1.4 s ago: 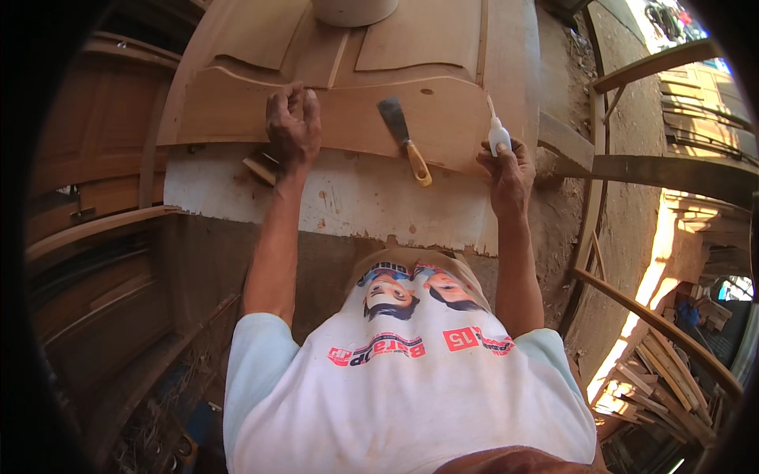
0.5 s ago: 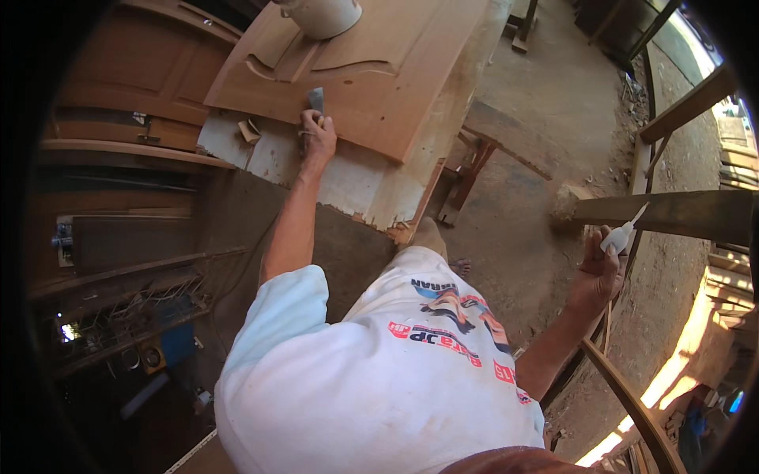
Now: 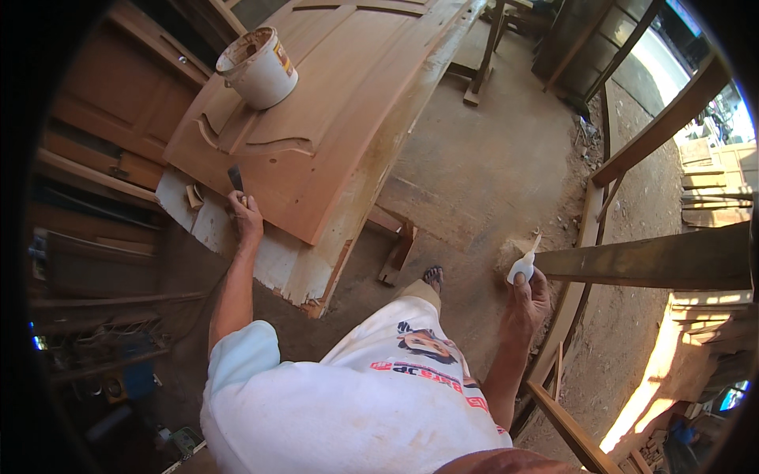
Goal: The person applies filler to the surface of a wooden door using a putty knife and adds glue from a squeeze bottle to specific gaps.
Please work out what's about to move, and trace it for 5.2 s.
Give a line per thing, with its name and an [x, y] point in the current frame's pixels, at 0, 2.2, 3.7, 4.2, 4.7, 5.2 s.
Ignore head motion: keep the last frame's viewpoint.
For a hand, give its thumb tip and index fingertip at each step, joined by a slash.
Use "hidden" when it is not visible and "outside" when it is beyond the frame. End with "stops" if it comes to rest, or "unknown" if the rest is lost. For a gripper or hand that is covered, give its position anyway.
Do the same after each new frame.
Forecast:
putty knife with wooden handle: [241, 192] [317, 166] [437, 19] [468, 21] [461, 22] [457, 26]
small white glue squeeze bottle: [523, 268] outside outside stops
left hand: [250, 196]/[240, 193] [328, 141]/[328, 160] [451, 9]/[448, 15] [476, 24]/[459, 19] [471, 42]/[445, 32] [458, 37]/[436, 30]
right hand: [522, 276]/[525, 264] [488, 7]/[488, 9] [454, 0]/[446, 6] [469, 2]/[465, 15] [464, 7]/[465, 18] [463, 9]/[461, 18]

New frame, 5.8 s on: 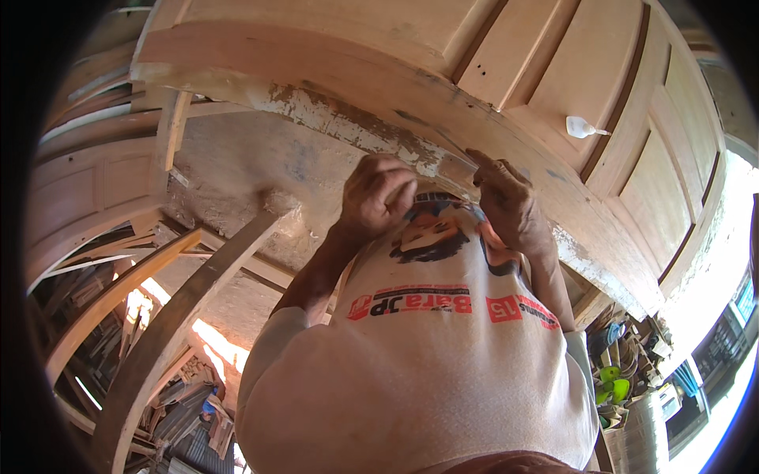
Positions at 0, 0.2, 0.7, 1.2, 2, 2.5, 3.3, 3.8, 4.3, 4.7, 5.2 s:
putty knife with wooden handle: [465, 152] [448, 146] [451, 140] [451, 141] [466, 135] [452, 131] [416, 127] [417, 146] [425, 140] [431, 136] [416, 139]
left hand: [409, 182]/[412, 170] [441, 192]/[449, 172] [456, 167]/[458, 148] [456, 163]/[455, 146] [415, 144]/[401, 120] [407, 155]/[395, 139] [389, 148]/[379, 131] [385, 125]/[386, 102] [361, 106]/[343, 68] [356, 107]/[347, 65] [354, 111]/[348, 67]
right hand: [485, 186]/[476, 153] [477, 181]/[461, 148] [491, 155]/[463, 135] [484, 153]/[458, 133] [486, 155]/[477, 145] [473, 144]/[464, 136] [443, 156]/[427, 132] [433, 175]/[427, 147] [447, 167]/[436, 144] [458, 157]/[443, 139] [425, 187]/[423, 140]

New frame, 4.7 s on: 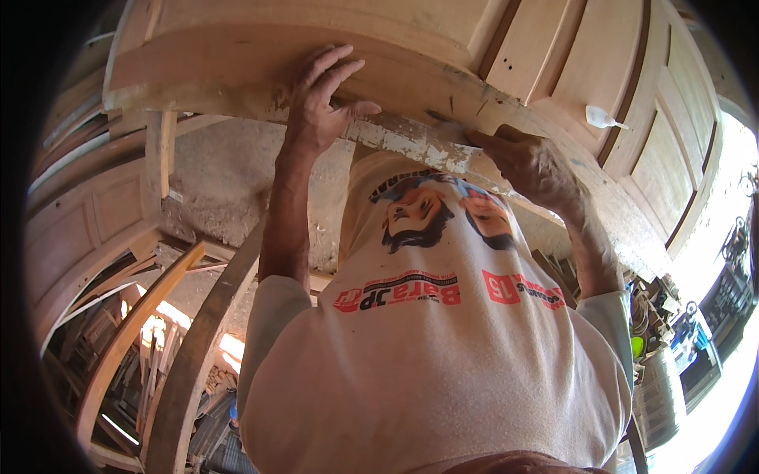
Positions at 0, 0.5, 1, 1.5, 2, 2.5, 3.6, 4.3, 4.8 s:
putty knife with wooden handle: [461, 134] [447, 137] [445, 135] [439, 139] [434, 136] [433, 140] [491, 143] [486, 146] [482, 140]
left hand: [377, 107]/[363, 62] [375, 111]/[364, 65] [378, 106]/[365, 65] [381, 112]/[366, 68] [375, 109]/[363, 68] [358, 107]/[349, 64] [439, 119]/[444, 108] [387, 163]/[387, 154] [308, 115]/[287, 100]
right hand: [490, 154]/[474, 136] [460, 186]/[455, 140] [462, 174]/[455, 139] [444, 186]/[450, 145] [442, 173]/[443, 141] [418, 187]/[442, 142] [491, 169]/[494, 150] [493, 165]/[489, 156] [490, 157]/[494, 156]

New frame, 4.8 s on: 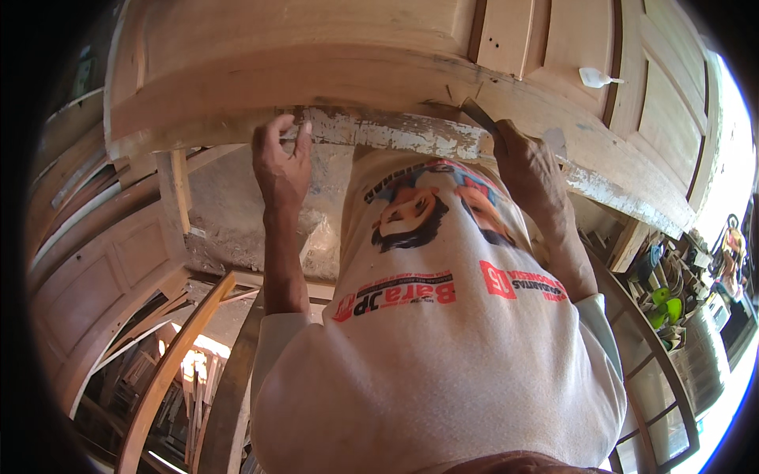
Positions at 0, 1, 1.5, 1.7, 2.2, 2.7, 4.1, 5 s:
putty knife with wooden handle: [486, 122] [472, 103] [472, 106] [473, 109] [440, 126] [413, 117] [417, 110] [413, 101]
left hand: [313, 129]/[290, 118] [320, 114]/[252, 94] [316, 111]/[249, 93] [312, 110]/[252, 92] [409, 123]/[406, 104] [411, 120]/[407, 110] [422, 106]/[416, 102] [443, 97]/[441, 95]
right hand: [497, 137]/[501, 136] [485, 112]/[488, 108] [486, 115]/[477, 104] [493, 126]/[478, 110] [449, 155]/[450, 120] [408, 151]/[426, 121] [386, 121]/[411, 114] [387, 93]/[436, 106]

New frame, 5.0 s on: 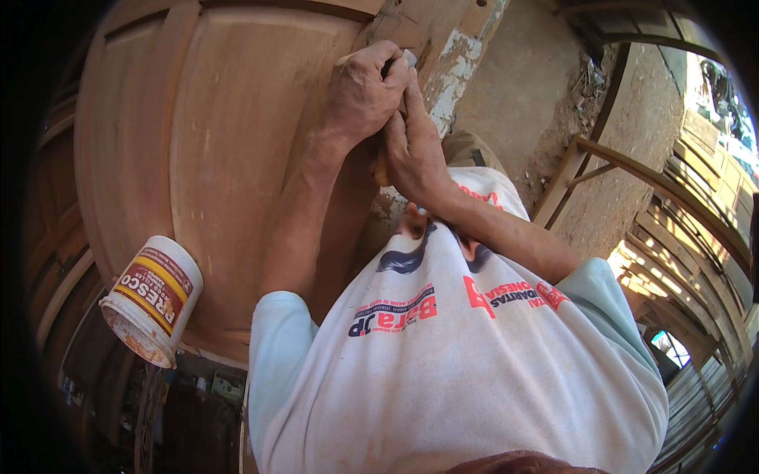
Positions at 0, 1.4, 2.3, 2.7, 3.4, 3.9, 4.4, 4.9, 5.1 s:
putty knife with wooden handle: [403, 89] [544, 54] [447, 28] [445, 26] [434, 30] [412, 55] [432, 21] [437, 36] [431, 48]
left hand: [405, 59]/[401, 59] [485, 127]/[496, 103] [486, 102]/[465, 98] [382, 158]/[368, 167] [316, 184]/[318, 192] [316, 188]/[315, 193] [309, 201]/[320, 207] stops
right hand: [389, 112]/[413, 67] [540, 69]/[531, 44] [466, 24]/[467, 19] [462, 23]/[466, 16] [449, 26]/[452, 18] [427, 48]/[424, 41] [454, 2]/[428, 17] [459, 10]/[433, 28] [459, 16]/[429, 41]

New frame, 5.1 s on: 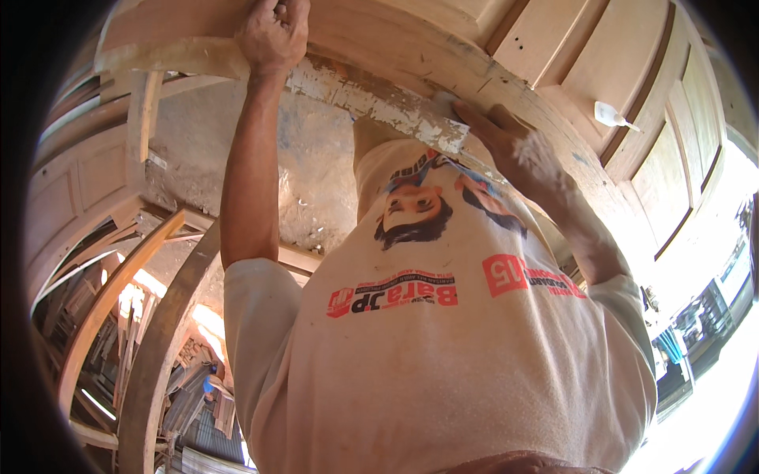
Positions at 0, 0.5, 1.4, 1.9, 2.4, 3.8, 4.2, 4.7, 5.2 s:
putty knife with wooden handle: [453, 108] [465, 80] [483, 65] [412, 157] [476, 94] [466, 116] [465, 112] [455, 105] [415, 173]
right hand: [489, 139]/[461, 106] [497, 115]/[472, 81] [510, 96]/[491, 65] [449, 153]/[425, 129] [479, 133]/[464, 113] [491, 133]/[473, 112] [497, 141]/[475, 111] [488, 134]/[462, 101] [454, 165]/[429, 144]

